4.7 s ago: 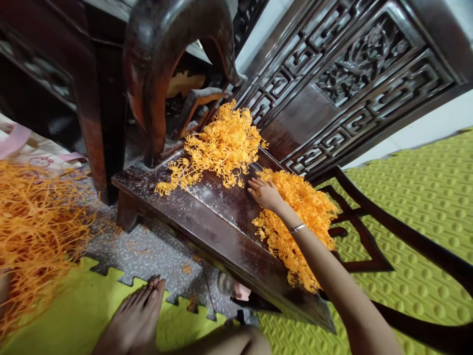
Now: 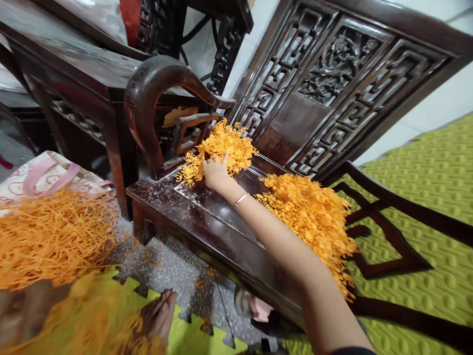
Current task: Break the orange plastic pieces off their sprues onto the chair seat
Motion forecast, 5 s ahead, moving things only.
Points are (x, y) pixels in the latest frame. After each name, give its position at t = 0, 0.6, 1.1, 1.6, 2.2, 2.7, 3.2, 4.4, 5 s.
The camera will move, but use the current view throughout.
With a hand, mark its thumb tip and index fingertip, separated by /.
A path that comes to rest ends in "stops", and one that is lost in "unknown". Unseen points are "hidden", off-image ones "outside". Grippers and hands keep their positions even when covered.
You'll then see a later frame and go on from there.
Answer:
orange plastic sprue with pieces: hidden (185, 307) (184, 307) (173, 329) (151, 335) (156, 312) (162, 287) (183, 241) (181, 244)
right hand: (208, 171)/(204, 166) outside/(189, 316) unknown

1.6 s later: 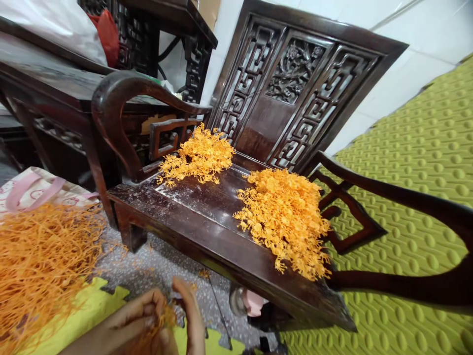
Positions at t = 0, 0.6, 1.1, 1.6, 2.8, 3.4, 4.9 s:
orange plastic sprue with pieces: (159, 323) (136, 332) (137, 307) (138, 274) (171, 240) (169, 243) (165, 241)
left hand: (156, 312)/(163, 315) (152, 321)/(153, 319) outside (149, 255)/(150, 272) (206, 201)/(202, 210) (206, 205)/(207, 214) (202, 198)/(206, 206)

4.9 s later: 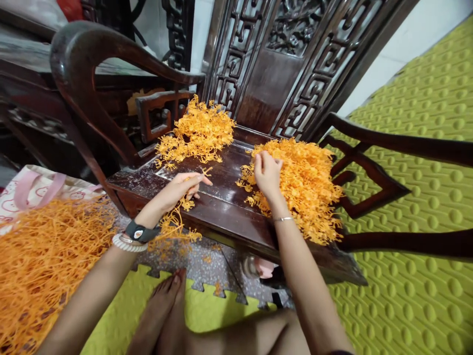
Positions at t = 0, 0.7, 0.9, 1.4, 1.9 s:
orange plastic sprue with pieces: (174, 223) (176, 225) (179, 225) (189, 240) (183, 238)
left hand: (206, 177)/(211, 185) (201, 166)/(210, 167) (207, 174)/(211, 167) (214, 191)/(212, 195) (211, 194)/(213, 196)
right hand: (262, 157)/(258, 165) (206, 195)/(203, 173) (205, 195)/(201, 178) (217, 183)/(214, 179) (207, 189)/(215, 190)

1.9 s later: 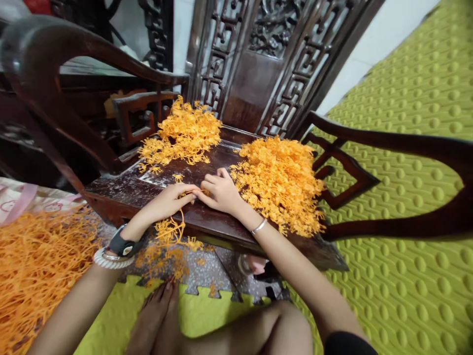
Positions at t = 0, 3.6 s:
orange plastic sprue with pieces: (171, 242) (191, 238)
right hand: (193, 189)/(202, 190) (253, 154)/(260, 148)

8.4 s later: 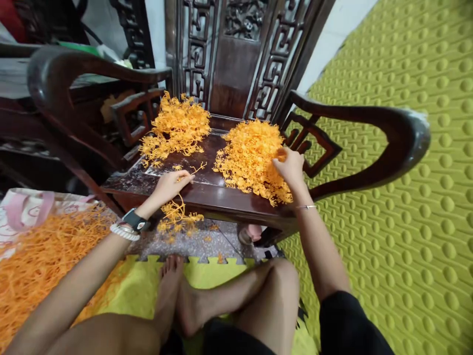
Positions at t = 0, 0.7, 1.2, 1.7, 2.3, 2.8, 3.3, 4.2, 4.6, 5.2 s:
orange plastic sprue with pieces: (177, 211) (174, 213) (174, 212) (174, 212) (173, 213) (173, 214) (175, 208) (182, 206) (181, 200) (192, 201)
left hand: (194, 177)/(190, 184) (190, 175)/(187, 185) (190, 175)/(187, 185) (189, 174)/(188, 184) (189, 176)/(187, 185) (192, 176)/(188, 187) (173, 160)/(181, 172) (186, 167)/(192, 176) (175, 161)/(177, 165) (195, 165)/(191, 165)
right hand: (276, 158)/(274, 151) (290, 174)/(286, 166) unknown

